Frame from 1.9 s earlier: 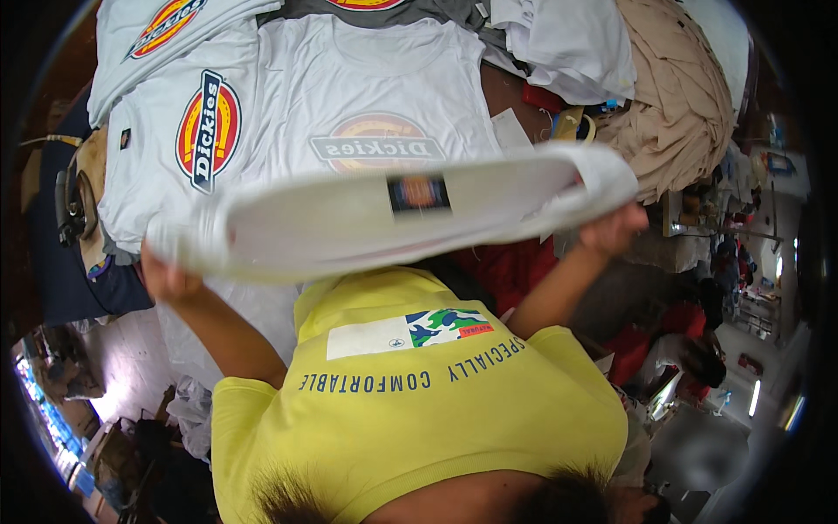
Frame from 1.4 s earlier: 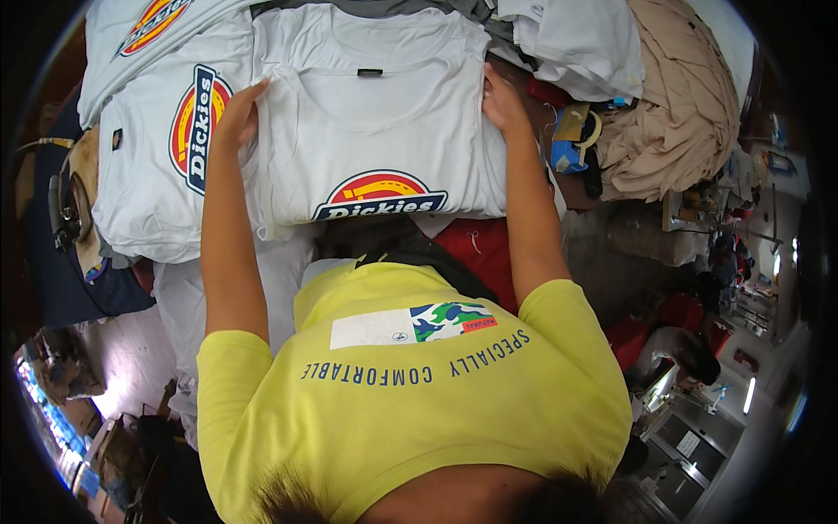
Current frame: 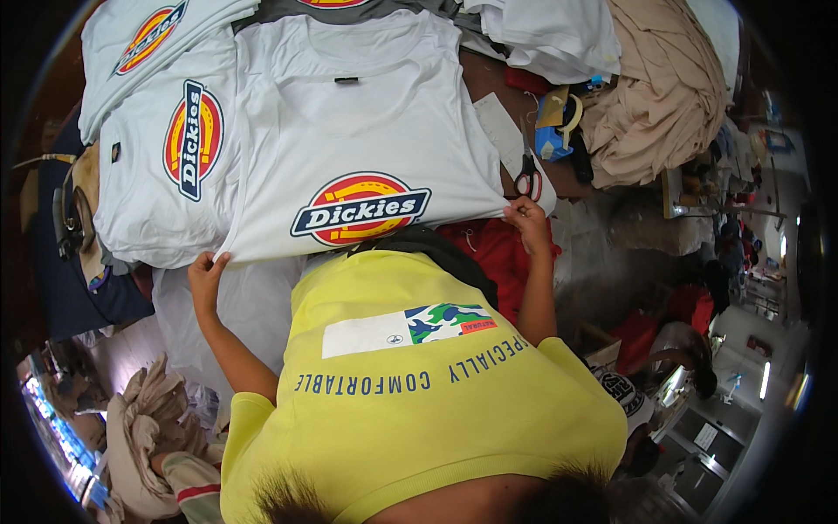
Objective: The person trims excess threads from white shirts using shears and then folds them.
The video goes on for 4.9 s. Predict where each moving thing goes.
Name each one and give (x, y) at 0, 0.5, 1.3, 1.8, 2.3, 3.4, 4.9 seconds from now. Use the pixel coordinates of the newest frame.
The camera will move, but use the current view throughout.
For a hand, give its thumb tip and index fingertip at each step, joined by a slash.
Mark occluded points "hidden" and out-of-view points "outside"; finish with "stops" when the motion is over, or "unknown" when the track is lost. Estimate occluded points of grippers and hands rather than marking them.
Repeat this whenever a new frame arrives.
white Dickies sleeveless shirt: (364, 166) (363, 158) (363, 158) (362, 155) (362, 152) (364, 146) (346, 147)
left hand: (226, 253)/(221, 265) (238, 220)/(235, 213) (283, 87)/(274, 71) (282, 74)/(262, 83) (283, 74)/(262, 83) (444, 177)/(441, 155) (285, 71)/(270, 75)
right hand: (506, 209)/(511, 209) (478, 193)/(478, 182) (419, 88)/(425, 64) (415, 63)/(424, 59) (412, 57)/(424, 55) (416, 213)/(420, 136) (408, 125)/(423, 92)

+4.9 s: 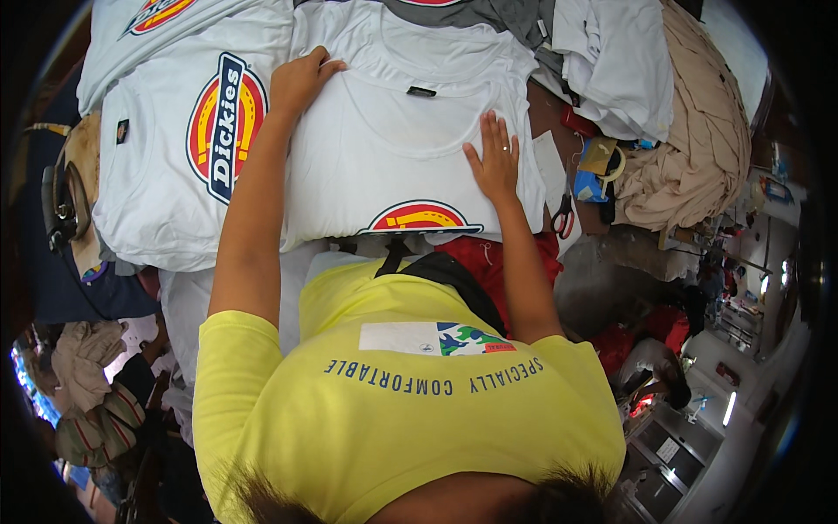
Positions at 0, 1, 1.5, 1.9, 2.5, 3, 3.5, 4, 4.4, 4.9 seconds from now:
white Dickies sleeveless shirt: (406, 164) (417, 163) (419, 163) (480, 174) (484, 186) (454, 176) (451, 179) (452, 179) (464, 177) (472, 169)
left hand: (343, 63)/(322, 62) (336, 65)/(312, 65) (348, 56)/(346, 49) (461, 70)/(461, 71) (498, 93)/(509, 88) (377, 143)/(396, 136) (385, 135)/(392, 126) (406, 149)/(385, 130) (445, 179)/(441, 177) (466, 172)/(459, 180)
right hand: (465, 147)/(485, 116) (491, 85)/(492, 73) (532, 141)/(533, 129) (528, 243)/(529, 235) (506, 243)/(514, 237) (493, 255)/(501, 249) (488, 255)/(498, 249) (481, 248)/(500, 241) (526, 238)/(536, 238) (579, 201)/(585, 198)

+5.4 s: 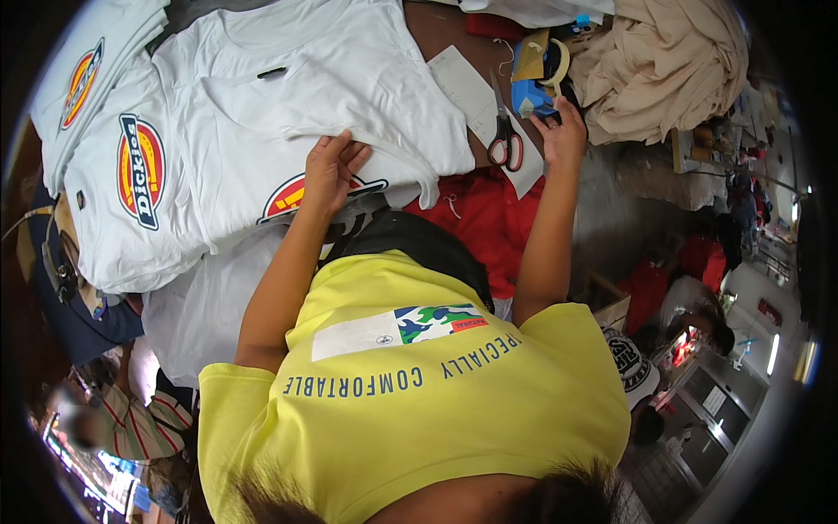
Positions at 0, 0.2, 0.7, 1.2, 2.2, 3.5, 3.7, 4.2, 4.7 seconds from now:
white Dickies sleeveless shirt: (327, 124) (324, 125) (314, 128) (307, 129) (286, 136) (258, 158) (268, 156) stops
left hand: (345, 133)/(346, 137) (344, 134)/(345, 138) (351, 132)/(355, 135) (341, 127)/(350, 130) (329, 135)/(337, 127) (288, 269)/(283, 256) (298, 269)/(296, 261) (304, 272)/(299, 264) (300, 270)/(292, 270)
right hand: (561, 98)/(555, 96) (556, 105)/(552, 104) (542, 114)/(545, 117) (401, 132)/(397, 101) (373, 122)/(366, 95) (278, 59)/(270, 53) (296, 58)/(291, 49) stops

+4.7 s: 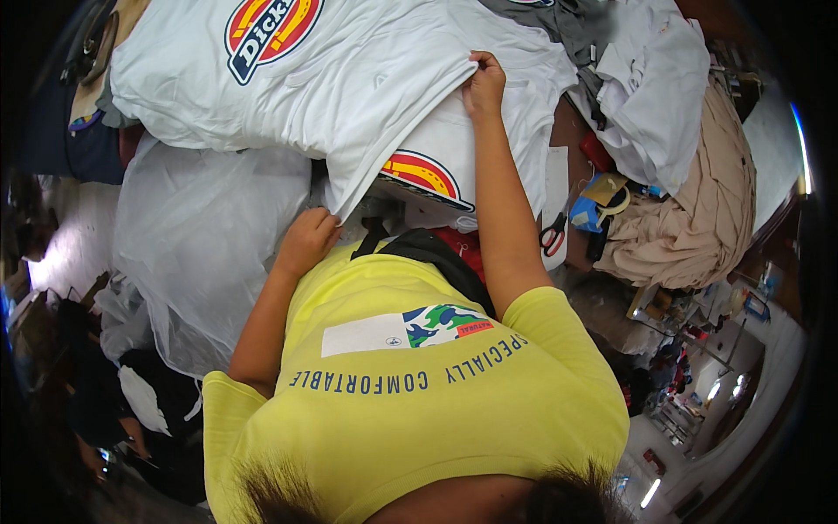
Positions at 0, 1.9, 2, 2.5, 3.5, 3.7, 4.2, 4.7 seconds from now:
white Dickies sleeveless shirt: (393, 115) (415, 146) (416, 144) (421, 147) (510, 33) (485, 70) (422, 76) (446, 76)
left hand: (341, 229)/(334, 224) (305, 124)/(310, 103) (304, 122)/(309, 101) (300, 114)/(303, 100) unknown
right hand: (464, 64)/(471, 54) (493, 199)/(493, 188) (493, 198)/(493, 187) (504, 197)/(505, 184) (791, 188)/(792, 176) (569, 241)/(570, 224) (507, 70)/(529, 84) (569, 138)/(568, 135)

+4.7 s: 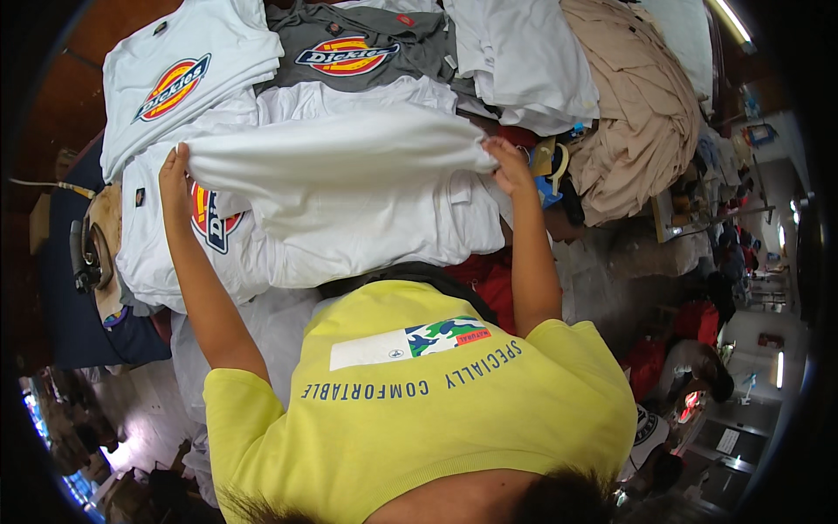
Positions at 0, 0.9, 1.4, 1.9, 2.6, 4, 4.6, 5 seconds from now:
white Dickies sleeveless shirt: (354, 170) (369, 170) (426, 163) (422, 387) (502, 201) (656, 96) (541, 89) (541, 89)
white Dickies sleeveless shirt: (367, 94) (367, 94) (367, 94) (367, 94) (367, 94) (367, 94) (369, 187) (378, 213)
left hand: (182, 144)/(194, 142) (133, 83)/(138, 54) (123, 69)/(128, 44) (436, 278)/(427, 241) (372, 214)/(358, 115) (457, 222)/(474, 212) (270, 231)/(262, 221) (239, 266)/(235, 263)
right hand: (481, 144)/(480, 142) (597, 100)/(599, 75) (646, 88)/(660, 56) (688, 209)/(714, 207) (579, 91)/(588, 81) (646, 41)/(664, 38) (483, 208)/(493, 201) (521, 223)/(528, 219)

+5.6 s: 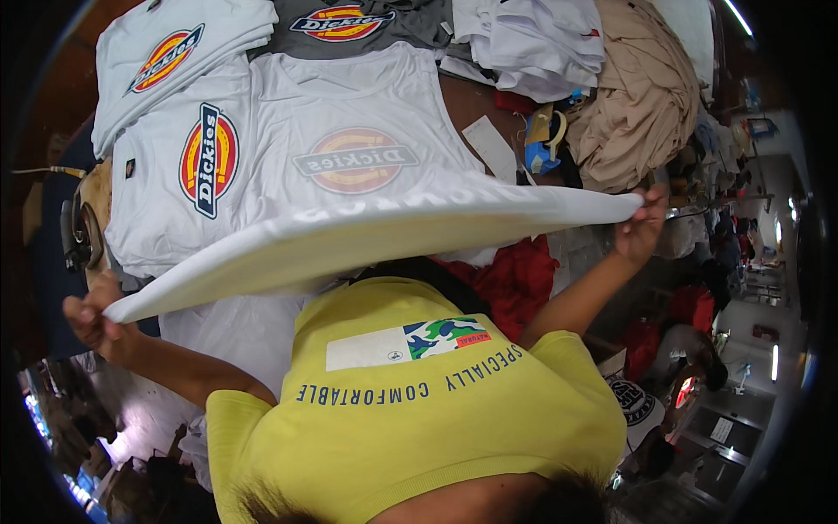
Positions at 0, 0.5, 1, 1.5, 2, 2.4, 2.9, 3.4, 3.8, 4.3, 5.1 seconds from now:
white Dickies sleeveless shirt: (373, 229) (337, 125) (333, 127) (310, 131) (306, 133) (311, 130) stops
red and black handled shears: (523, 187) (523, 187) (523, 187) (523, 187) (519, 172) (520, 176) (471, 194) (417, 206) (408, 207) (412, 208) (403, 204)
left hand: (107, 322)/(92, 310) (142, 46)/(134, 32) (224, 239)/(216, 241) (131, 205)/(126, 208) (310, 215)/(317, 222) (312, 197)/(313, 205) (377, 206)/(365, 199) (375, 205)/(364, 197) (374, 209)/(362, 196) (369, 205)/(354, 192) (364, 204)/(347, 189)
right hand: (638, 203)/(645, 189) (524, 15)/outside (476, 190)/(479, 170) (443, 206)/(441, 196) (511, 192)/(518, 179) (518, 188)/(527, 175) (471, 204)/(466, 177) (433, 239)/(431, 202) (425, 239)/(420, 201) (427, 236)/(423, 202) (417, 235)/(412, 197)

